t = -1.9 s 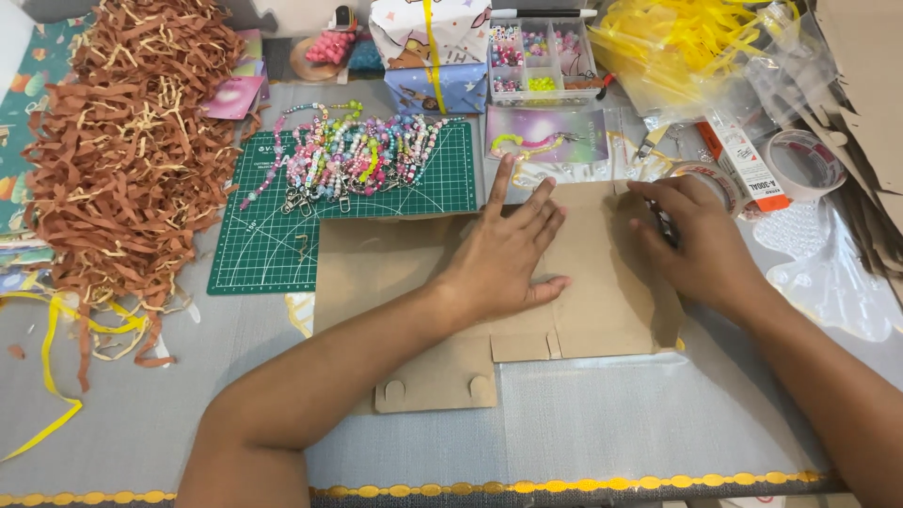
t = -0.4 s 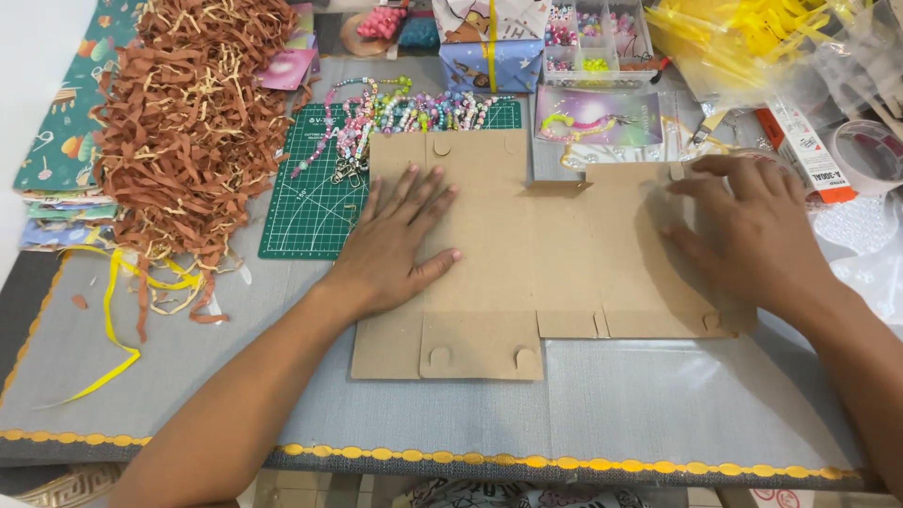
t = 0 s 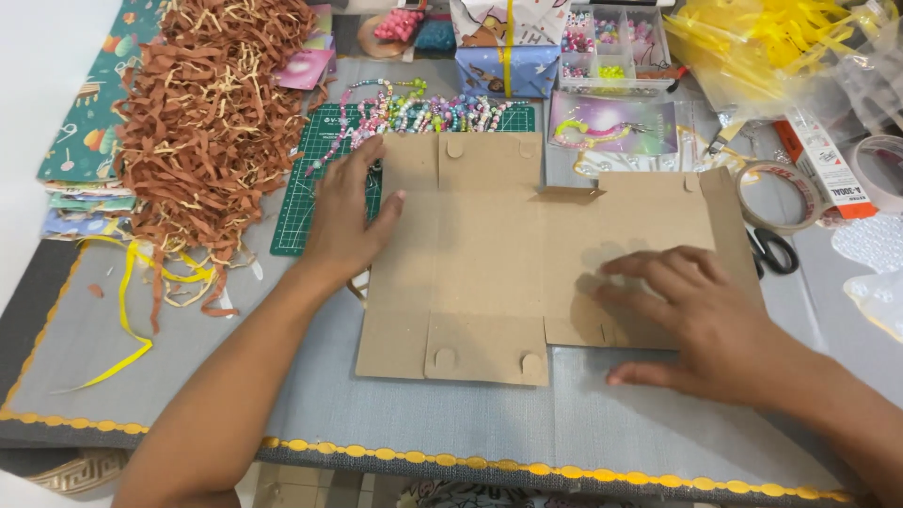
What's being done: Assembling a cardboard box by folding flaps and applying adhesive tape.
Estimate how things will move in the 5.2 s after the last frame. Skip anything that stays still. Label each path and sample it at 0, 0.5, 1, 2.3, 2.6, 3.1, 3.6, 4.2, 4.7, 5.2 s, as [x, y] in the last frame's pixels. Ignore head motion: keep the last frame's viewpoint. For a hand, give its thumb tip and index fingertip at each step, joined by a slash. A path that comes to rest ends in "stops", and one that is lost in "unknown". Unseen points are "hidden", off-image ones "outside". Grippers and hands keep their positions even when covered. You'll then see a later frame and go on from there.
brown cardboard box blank: [545, 262] [546, 268] [518, 294] [525, 204] [526, 202] [524, 208] [525, 216] [509, 205] [507, 216] [509, 210]
left hand: [399, 194]/[378, 137] [387, 191]/[365, 116] [316, 420]/[378, 374] [465, 308]/[488, 251] [448, 294]/[464, 196] [444, 244]/[451, 207] [484, 270]/[471, 211] [446, 245]/[453, 238] [489, 275]/[476, 249] [497, 283]/[487, 236]
right hand: [609, 383]/[592, 289] [630, 330]/[627, 331] [628, 365]/[615, 305] [547, 340]/[537, 286] [510, 411]/[511, 334] [512, 373]/[502, 335] [506, 415]/[545, 360] [613, 340]/[645, 358] [583, 286]/[598, 295] [560, 306]/[564, 291]

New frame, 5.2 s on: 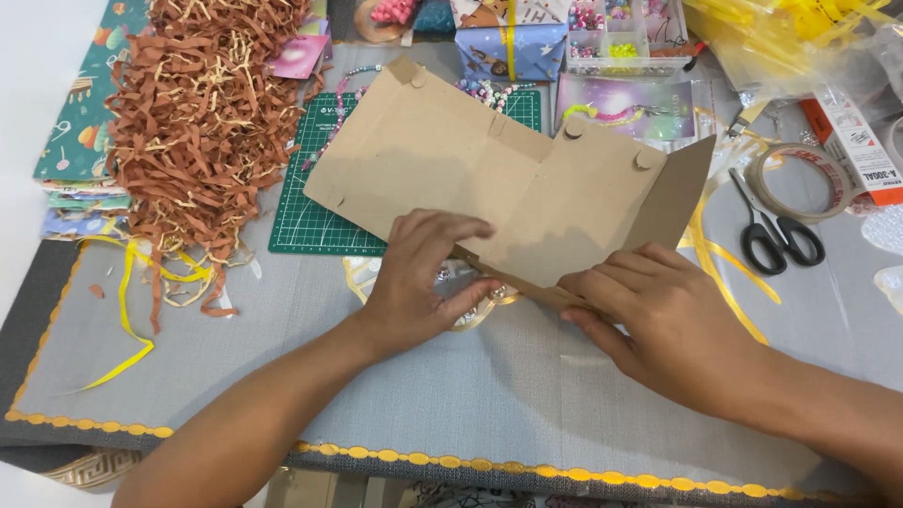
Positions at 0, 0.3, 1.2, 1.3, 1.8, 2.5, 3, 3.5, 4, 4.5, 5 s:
brown cardboard box blank: [514, 205] [517, 195] [506, 195] [501, 202] [510, 210] [482, 223] [478, 218] [464, 214] stops
black-handled scissors: [768, 226] [768, 226] [768, 226] [768, 226] [768, 226] [768, 226] [768, 226] [757, 245] [840, 209] [794, 207] outside
thin roll of clear tape: [799, 182] [799, 182] [799, 182] [799, 182] [799, 182] [799, 182] [799, 182] [799, 182] [799, 182] [775, 178] [786, 204]
left hand: [501, 283]/[489, 235] [456, 255]/[449, 233] [475, 264]/[485, 262] [487, 272]/[496, 274] [533, 301]/[535, 284] [507, 310]/[541, 276] [418, 297]/[424, 306] [637, 177]/[640, 181] [701, 157]/[712, 142] [728, 171]/[748, 149] [710, 188]/[734, 142]
right hand: [567, 308]/[571, 292] [608, 285]/[596, 290] [576, 280]/[551, 278] [570, 289]/[542, 291] [556, 304]/[553, 311] [541, 310]/[555, 316] [580, 288]/[601, 255] [763, 274]/[801, 257] [865, 232]/[842, 222] [759, 237]/[811, 191] [813, 249]/outside

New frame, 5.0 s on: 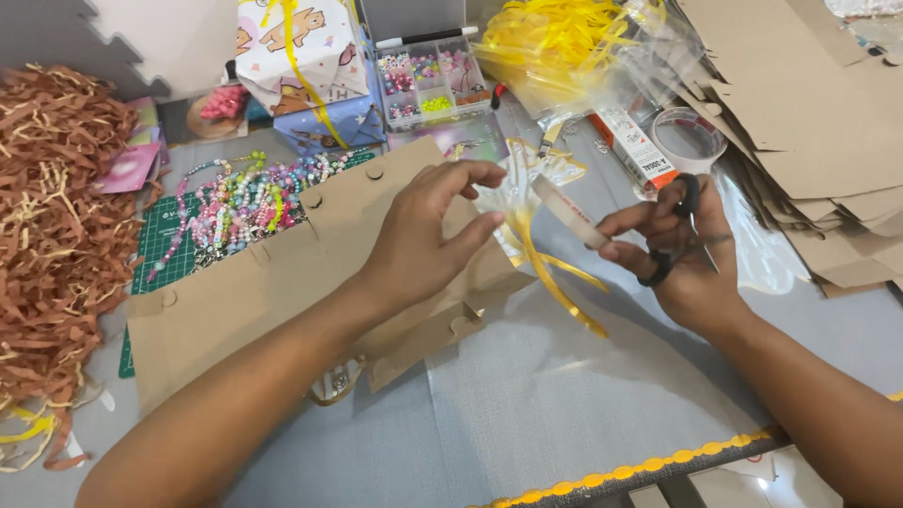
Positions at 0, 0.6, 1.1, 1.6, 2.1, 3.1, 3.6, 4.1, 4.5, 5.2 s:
black-handled scissors: [684, 240] [572, 233] [504, 314] [519, 323] [499, 338] [500, 286] [489, 233] [488, 220] [462, 204] [441, 212]
thin roll of clear tape: [570, 213] [444, 275] [414, 276] [446, 262] [427, 271] [464, 230] [486, 226] [461, 249] stops
left hand: [498, 217]/[503, 176] [415, 252]/[417, 242] [398, 247]/[406, 249] [368, 237]/[385, 211] [393, 255]/[395, 239] [387, 243]/[388, 247] [420, 245]/[418, 241] [412, 252]/[410, 255] [399, 251]/[397, 250] [396, 254]/[399, 256]
right hand: [603, 245]/[659, 208] [499, 289]/[536, 238] [450, 346]/[496, 285] [465, 316]/[455, 292] [473, 321]/[497, 298] [486, 287]/[504, 243] [495, 254]/[506, 209] [507, 252]/[511, 187] [499, 199]/[504, 168] [472, 202]/[483, 170]

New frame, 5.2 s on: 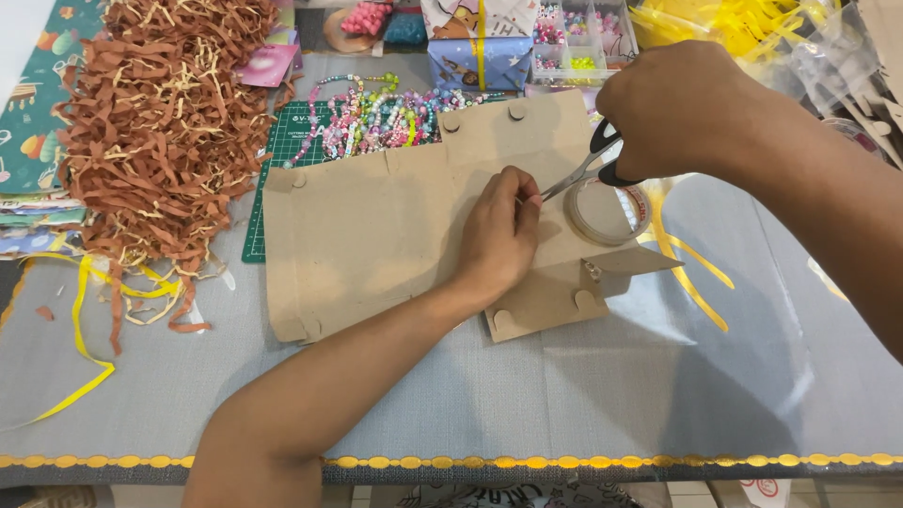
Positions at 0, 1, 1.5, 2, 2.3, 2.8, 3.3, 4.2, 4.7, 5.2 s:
black-handled scissors: [588, 168] [587, 169] [589, 170] [591, 194] [600, 225] [689, 194] [771, 205] [759, 202] stops
thin roll of clear tape: [607, 209] [607, 209] [607, 209] [607, 209] [586, 214] [673, 191] [745, 187] stops
small piece of clear tape: hidden hidden hidden [534, 199] [522, 193] [524, 187] [540, 182] [510, 258] [505, 268] [505, 274]
left hand: [531, 201]/[534, 203] [533, 201]/[534, 202] [530, 202]/[533, 202] [527, 196]/[527, 195] [525, 192]/[521, 195] [522, 186]/[517, 191] [536, 189]/[536, 190] [503, 257]/[500, 256] [485, 270]/[482, 267] [495, 286]/[495, 280]
right hand: [626, 164]/[643, 133] [622, 169]/[633, 138] [635, 158]/[636, 134] [628, 210]/[616, 159] [636, 240]/[610, 204] [693, 227]/[707, 186] [793, 247]/[814, 185] [520, 263]/[520, 256] [526, 274]/[526, 270] [516, 289]/[515, 263]

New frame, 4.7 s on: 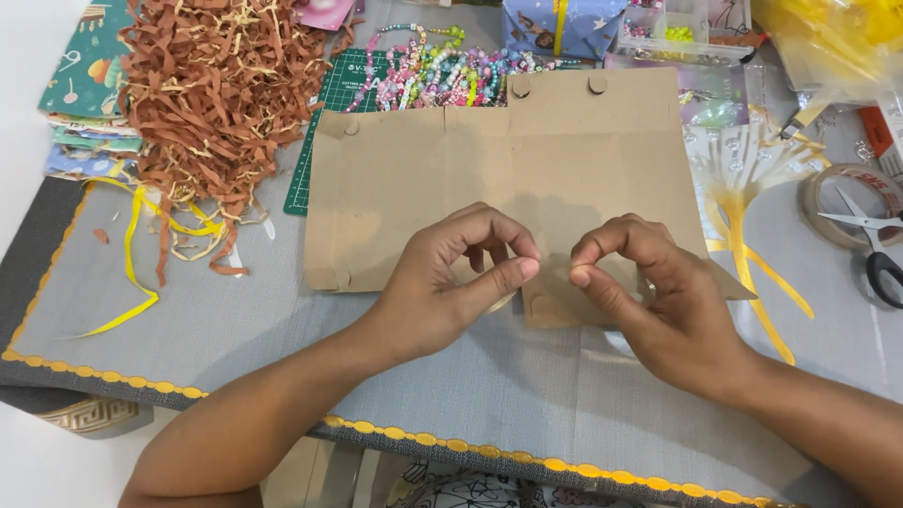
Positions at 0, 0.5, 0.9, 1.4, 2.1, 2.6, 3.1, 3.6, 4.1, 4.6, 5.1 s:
brown cardboard box blank: [508, 199] [508, 199] [508, 199] [510, 205] [540, 222] [539, 208] stops
small piece of clear tape: [556, 265] [554, 271] [590, 277] [552, 282] [541, 289] [544, 276] [542, 278] [529, 280] stops
left hand: [533, 265]/[531, 262] [541, 283]/[543, 277] [481, 270]/[491, 191] [486, 273]/[472, 278] [524, 309]/[513, 294] [530, 284]/[525, 284] [532, 288]/[521, 289] [531, 289]/[518, 290] [535, 287]/[517, 293] [532, 289]/[514, 295] [530, 290]/[518, 288]
right hand: [577, 275]/[578, 270] [563, 289]/[566, 260] [591, 280]/[601, 280] [546, 327]/[565, 282] [568, 286]/[592, 249] [565, 272]/[595, 238] [563, 275]/[591, 240] [544, 279]/[538, 280] [538, 274]/[539, 275] stops

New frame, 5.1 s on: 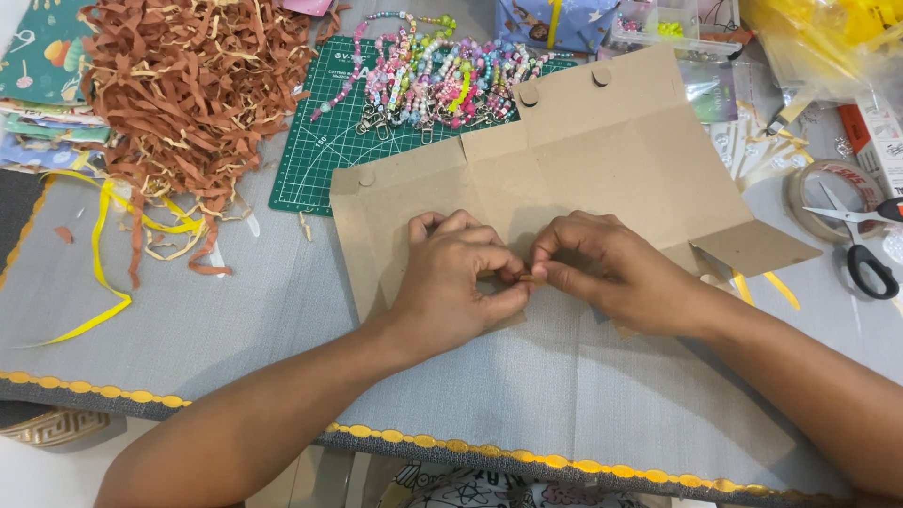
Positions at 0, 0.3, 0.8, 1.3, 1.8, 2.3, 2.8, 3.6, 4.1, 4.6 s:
brown cardboard box blank: [538, 200] [538, 200] [538, 201] [539, 204] [540, 204] [540, 206] [543, 213] [555, 216] [550, 212] [545, 209]
left hand: [532, 288]/[519, 286] [532, 290]/[518, 286] [531, 288]/[518, 287] [531, 287]/[519, 288] [534, 286]/[521, 282] [532, 287]/[516, 283] [526, 296]/[510, 296] [531, 298]/[520, 298] [520, 282]/[518, 288] [533, 294]/[525, 305]
right hand: [538, 269]/[535, 275] [535, 272]/[534, 273] [534, 270]/[535, 270] [534, 279]/[538, 268] [532, 271]/[547, 260] [528, 264]/[537, 266] [530, 285]/[542, 283] stops

